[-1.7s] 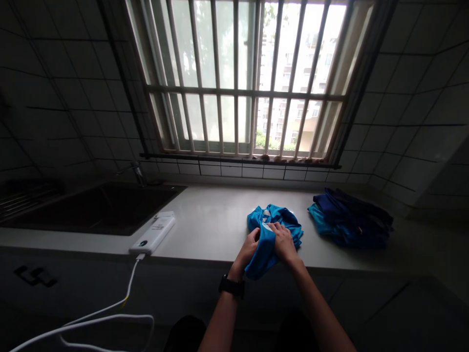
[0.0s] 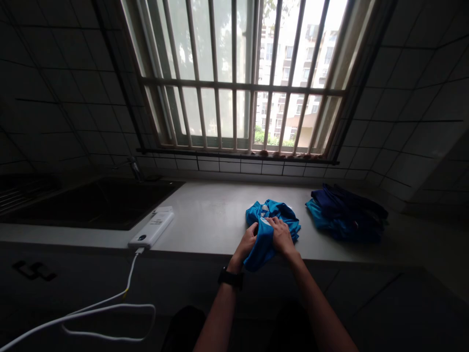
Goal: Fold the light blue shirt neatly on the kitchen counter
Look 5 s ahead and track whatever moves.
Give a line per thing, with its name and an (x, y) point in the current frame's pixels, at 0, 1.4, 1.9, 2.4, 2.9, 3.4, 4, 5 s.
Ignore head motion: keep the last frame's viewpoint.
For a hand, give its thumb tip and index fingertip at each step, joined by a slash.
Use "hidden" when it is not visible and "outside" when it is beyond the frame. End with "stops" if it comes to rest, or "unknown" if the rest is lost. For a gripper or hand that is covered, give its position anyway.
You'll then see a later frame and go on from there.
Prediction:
light blue shirt: (268, 229) (272, 249) (278, 243) (272, 202) (249, 224) (245, 225) (249, 228) (260, 258)
left hand: (269, 231)/(267, 225) (256, 240)/(258, 237) (258, 229)/(251, 197) (235, 184)/(242, 180) (237, 233)/(241, 223) (237, 235)/(242, 224) (237, 235)/(242, 225) (260, 219)/(258, 218)
right hand: (269, 226)/(264, 218) (276, 209)/(279, 203) (280, 207)/(280, 201) (301, 184)/(298, 179) (270, 231)/(269, 215) (280, 222)/(276, 222) (273, 235)/(274, 229) (273, 245)/(252, 214)

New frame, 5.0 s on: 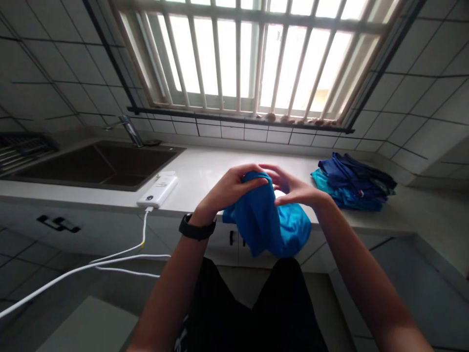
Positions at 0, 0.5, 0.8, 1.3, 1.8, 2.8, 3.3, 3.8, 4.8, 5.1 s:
light blue shirt: (265, 217) (267, 198) (255, 187) (265, 189) (263, 201) (261, 201) (256, 185) (252, 213) stops
left hand: (267, 181)/(265, 181) (243, 184)/(234, 189) (220, 139)/(215, 137) (212, 141)/(216, 141) (204, 145)/(208, 150) (269, 179)/(268, 173) (193, 100)/(192, 100) (234, 186)/(235, 170) (233, 183)/(239, 176) (233, 170)/(233, 172)
right hand: (280, 206)/(258, 177) (279, 147)/(283, 152) (289, 158)/(298, 157) (285, 161)/(292, 158) (306, 123)/(302, 136) (277, 128)/(281, 143) (302, 146)/(305, 148) (298, 180)/(294, 176) (273, 187)/(271, 181) (271, 182)/(269, 183)

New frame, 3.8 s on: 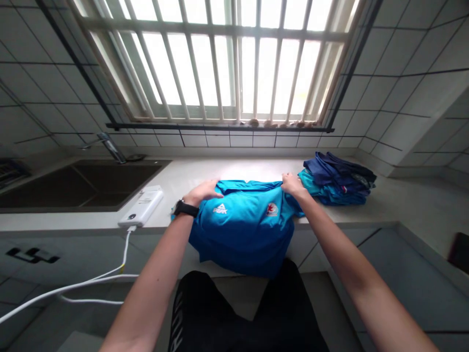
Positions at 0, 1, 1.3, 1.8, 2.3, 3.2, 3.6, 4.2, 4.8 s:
left hand: (222, 194)/(223, 178) (221, 191)/(227, 183) (220, 178)/(221, 180) (227, 192)/(230, 188) (200, 199)/(204, 193) (236, 197)/(235, 190) stops
right hand: (285, 182)/(281, 178) (262, 191)/(259, 185) (259, 186)/(258, 187) (271, 179)/(267, 177) (264, 182)/(259, 178) (255, 187)/(260, 181) (305, 206)/(303, 203) (326, 191)/(326, 187) (315, 205)/(321, 208)

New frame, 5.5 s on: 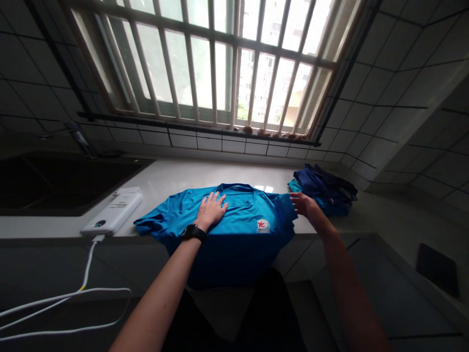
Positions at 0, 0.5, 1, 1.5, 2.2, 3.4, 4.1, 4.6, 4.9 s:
left hand: (226, 203)/(224, 196) (226, 203)/(224, 196) (226, 203)/(224, 196) (226, 204)/(224, 196) (226, 204)/(224, 196) (226, 202)/(224, 194) (226, 202)/(224, 194) (227, 204)/(224, 195) (187, 199)/(184, 188)
right hand: (297, 192)/(286, 196) (282, 210)/(281, 208) (282, 224)/(291, 227) (283, 218)/(280, 219) (273, 217)/(269, 208) (290, 223)/(291, 223) (287, 204)/(277, 198) (233, 201)/(233, 195) (237, 200)/(237, 193)

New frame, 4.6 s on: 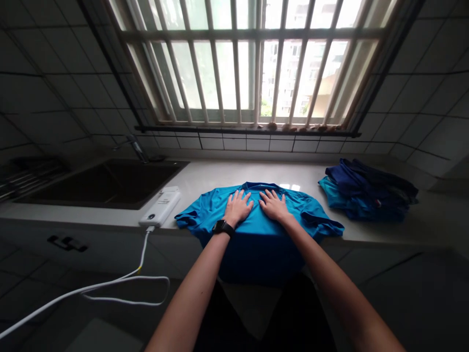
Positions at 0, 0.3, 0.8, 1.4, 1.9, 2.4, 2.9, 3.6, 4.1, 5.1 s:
left hand: (252, 201)/(249, 193) (216, 196)/(213, 186) (197, 216)/(194, 212) (179, 203)/(177, 198) (213, 213)/(212, 206) (215, 208)/(211, 217) (217, 231)/(211, 215) (215, 203)/(214, 204) (212, 191)/(212, 186) (220, 206)/(223, 203)

